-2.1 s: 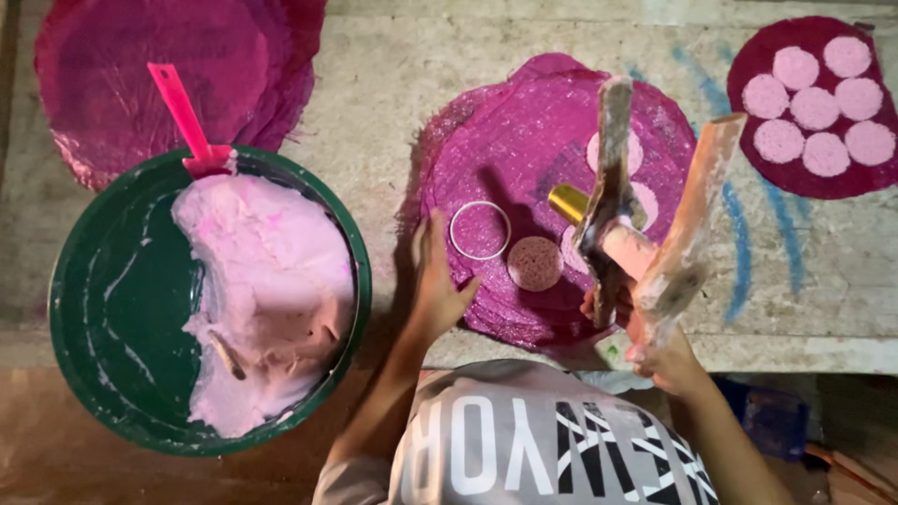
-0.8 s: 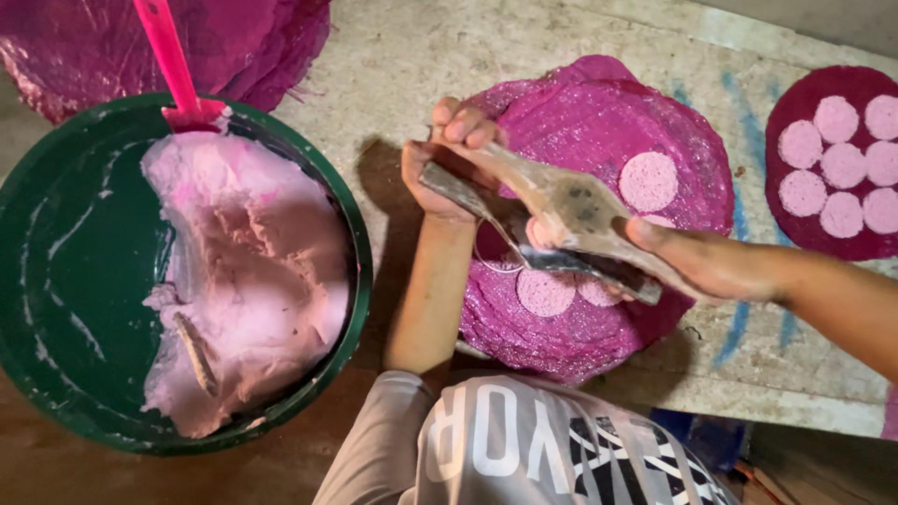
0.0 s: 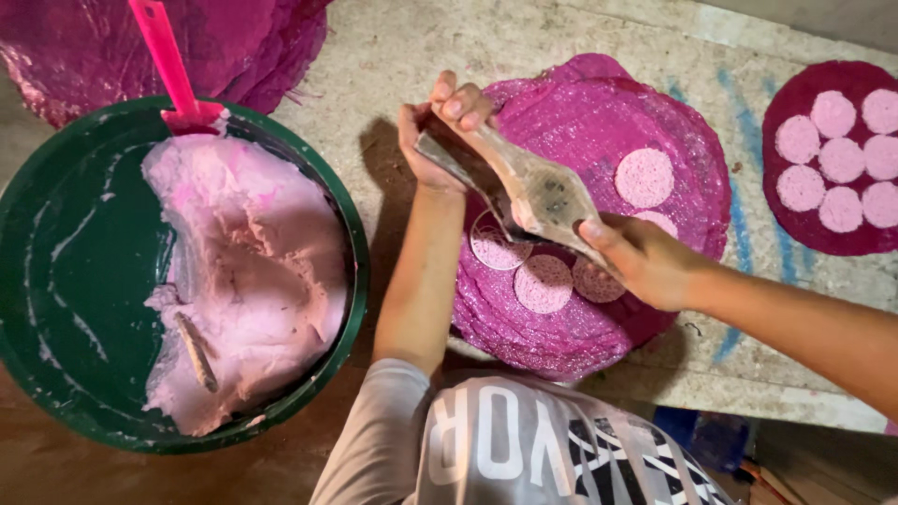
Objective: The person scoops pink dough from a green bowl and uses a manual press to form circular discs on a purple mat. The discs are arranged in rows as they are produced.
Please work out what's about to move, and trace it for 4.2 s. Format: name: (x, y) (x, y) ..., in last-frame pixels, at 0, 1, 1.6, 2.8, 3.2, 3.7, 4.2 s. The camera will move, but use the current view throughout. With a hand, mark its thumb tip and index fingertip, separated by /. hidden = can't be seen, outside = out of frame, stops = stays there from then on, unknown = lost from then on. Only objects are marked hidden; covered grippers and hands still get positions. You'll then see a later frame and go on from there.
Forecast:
wooden dough press with brass barrel: (540, 203) (536, 199) (704, 240) (527, 164) (539, 135) (551, 143) (536, 130)
white ring mold: (501, 238) (501, 238) (501, 228) (514, 182) stops
left hand: (406, 112)/(437, 101) (414, 103)/(449, 92) (510, 269)/(491, 171) (387, 74)/(418, 85) (412, 46)/(434, 64) (435, 55)/(450, 69) (415, 42)/(444, 45)
right hand: (590, 225)/(584, 252) (587, 221)/(576, 245) (769, 314)/(666, 242) (572, 162)/(584, 215) (581, 145)/(594, 177) (590, 147)/(608, 194) (584, 140)/(586, 168)

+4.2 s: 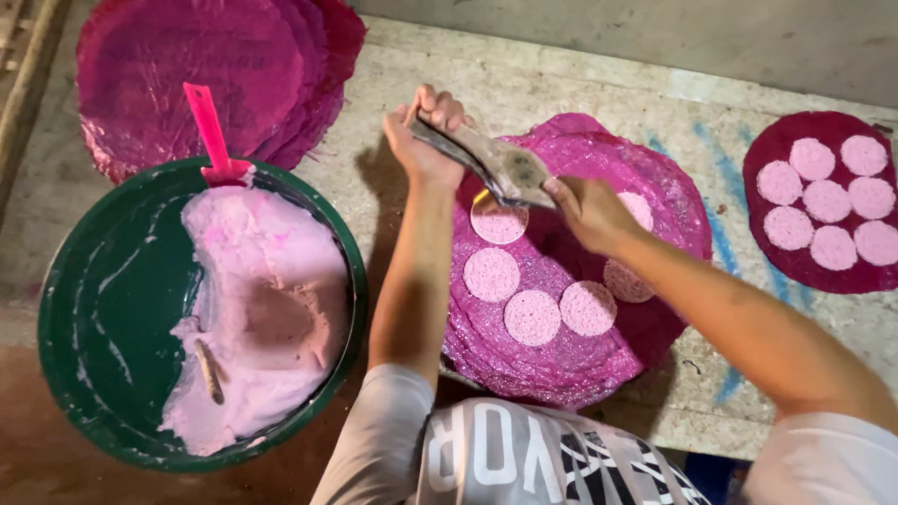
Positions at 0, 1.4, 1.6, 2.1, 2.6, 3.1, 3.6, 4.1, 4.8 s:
wooden dough press with brass barrel: (511, 174) (560, 402) outside outside outside (25, 402) (26, 397) (18, 418) (48, 402)
wooden scooping stick: (209, 370) (209, 370) (209, 370) (209, 370) (209, 370) (151, 330) (208, 386) (103, 390) (47, 427)
left hand: (403, 107)/(427, 108) (539, 396)/(531, 341) (489, 492)/(496, 453) outside outside/(8, 485) (71, 398)/(54, 396) (83, 394)/(43, 379) (28, 416)/outside (92, 423)/(24, 366)
right hand: (552, 181)/(560, 206) (632, 476)/(627, 405) outside outside (19, 349)/outside (158, 327)/(167, 318) (234, 395)/(191, 381) (115, 414)/(91, 391) (2, 474)/outside

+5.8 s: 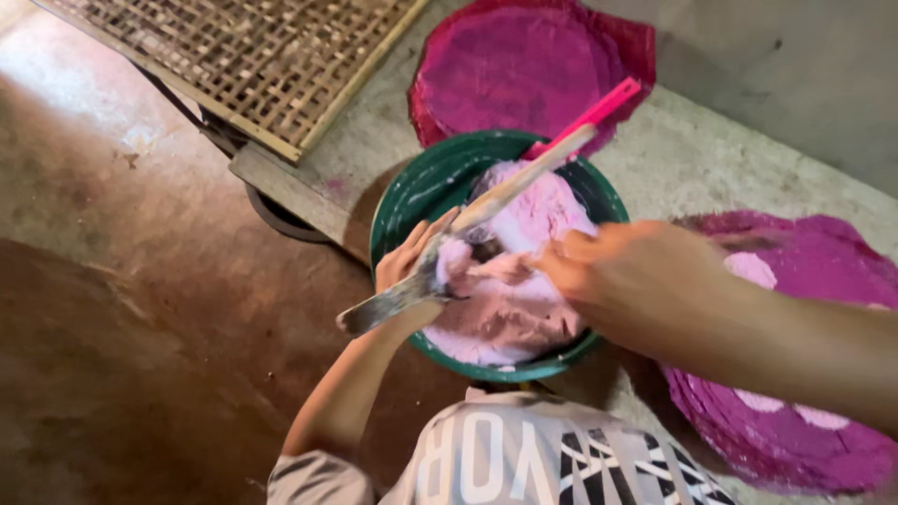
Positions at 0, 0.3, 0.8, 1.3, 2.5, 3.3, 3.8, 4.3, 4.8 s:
wooden dough press with brass barrel: (449, 252) (442, 254) (444, 253) (401, 217) (636, 326) outside outside (868, 328) (855, 327)
wooden scooping stick: (540, 262) (598, 269) (568, 268) (439, 229) (499, 308) stops
left hand: (463, 281)/(457, 235) (453, 274)/(450, 220) (471, 265)/(459, 215) (416, 226)/(388, 186) (590, 376)/(618, 346) (857, 453)/(864, 422) (857, 271)/outside (775, 216)/(797, 214) (762, 224)/(785, 226)
right hand: (585, 286)/(571, 270) (561, 292)/(554, 276) (508, 293)/(510, 257) (503, 254)/(477, 233) (805, 286)/(765, 198) outside outside outside/(867, 405) outside/(876, 409)

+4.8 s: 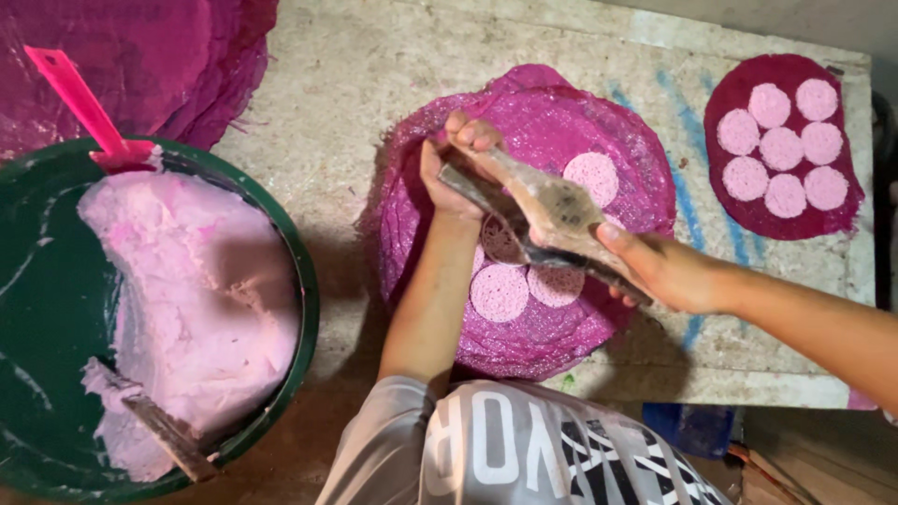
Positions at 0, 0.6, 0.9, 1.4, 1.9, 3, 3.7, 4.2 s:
wooden dough press with brass barrel: (550, 219) (531, 212) (542, 188) (540, 209) (729, 273) (739, 291) (628, 229) (560, 161)
white ring mold: (508, 237) (508, 237) (508, 237) (508, 237) (534, 235) (570, 172) (567, 180) (564, 186)
left hand: (425, 143)/(450, 132) (408, 116)/(438, 117) (420, 111)/(449, 106) (456, 96)/(490, 88) (547, 268)/(518, 192) (571, 202)/(554, 119) (545, 100)/(623, 98) (434, 75)/(461, 97)
right hand: (602, 227)/(601, 278) (586, 224)/(582, 273) (596, 210)/(603, 256) (598, 239)/(571, 255) (759, 351)/(691, 276) (764, 363)/(693, 306) (681, 254)/(634, 285) (603, 171)/(608, 214)

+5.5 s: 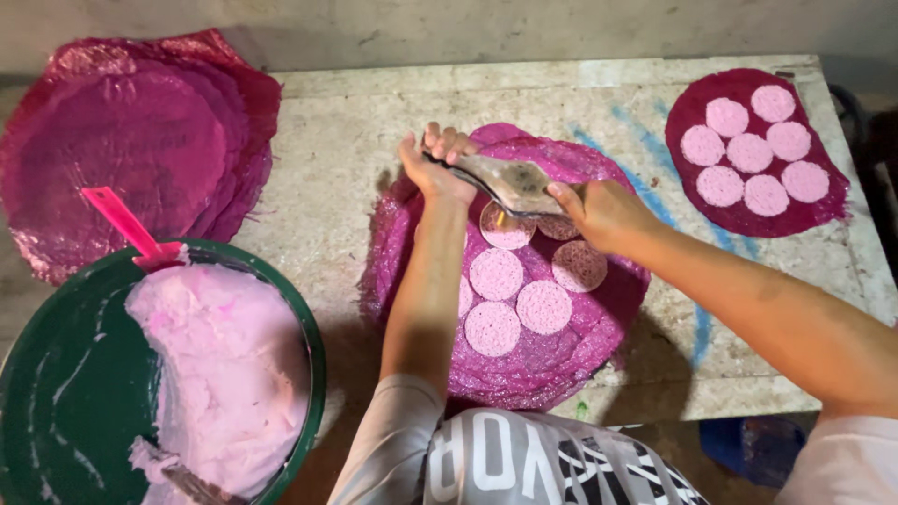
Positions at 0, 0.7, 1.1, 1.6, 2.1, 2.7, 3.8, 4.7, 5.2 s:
wooden dough press with brass barrel: (514, 185) (605, 222) (708, 265) (713, 281) (708, 281) (715, 276) outside outside outside
white ring mold: (508, 223) (519, 234) (522, 227) (520, 226) (492, 168) (487, 181) (434, 183) stops
wooden scooping stick: (196, 485) (196, 485) (196, 485) (196, 485) (196, 485) (196, 485) (196, 485) (184, 469) (226, 350)
left hand: (407, 132)/(428, 146) (486, 254)/(488, 232) (518, 257)/(502, 197) (529, 252)/(512, 187) (502, 198)/(475, 130) (472, 178)/(460, 156) outside outside outside
right hand: (550, 185)/(578, 219) (658, 264)/(604, 260) (731, 316)/(666, 314) (732, 334)/(669, 327) (731, 331)/(670, 327) (737, 329)/(678, 323) outside outside/(121, 497) (215, 385)/(169, 373)

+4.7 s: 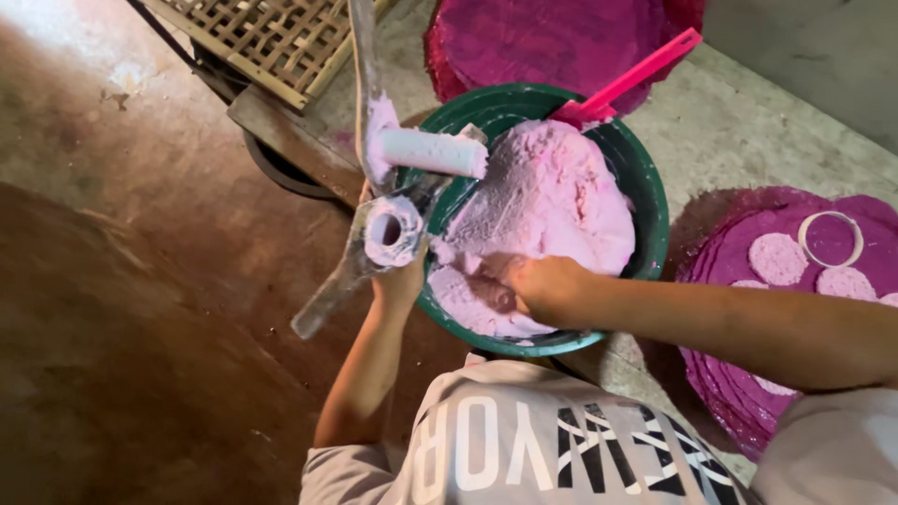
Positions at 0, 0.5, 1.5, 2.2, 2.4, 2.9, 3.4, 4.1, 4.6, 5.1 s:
wooden dough press with brass barrel: (393, 217) (404, 216) (495, 238) (498, 240) (462, 227) (460, 222) (489, 244) (477, 253) (471, 248) (417, 174)
wooden scooping stick: (494, 288) (594, 233) (631, 235) (627, 265) (670, 277) (734, 269) (641, 262) (667, 284) (638, 281) (503, 271)
left hand: (424, 230)/(399, 202) (431, 220)/(404, 186) (513, 260)/(506, 189) (515, 264)/(509, 200) (484, 239)/(472, 195) (497, 234)/(498, 228) (511, 281)/(517, 230) (496, 270)/(509, 230) (500, 267)/(492, 203) (440, 193)/(404, 145)
right hand: (511, 302)/(498, 274) (635, 256)/(594, 219) (657, 254)/(627, 234) (553, 312)/(570, 267) (630, 298)/(591, 270) (712, 306)/(656, 269) (589, 283)/(594, 267) (611, 313)/(587, 287) (595, 306)/(589, 289) (546, 309)/(527, 269)

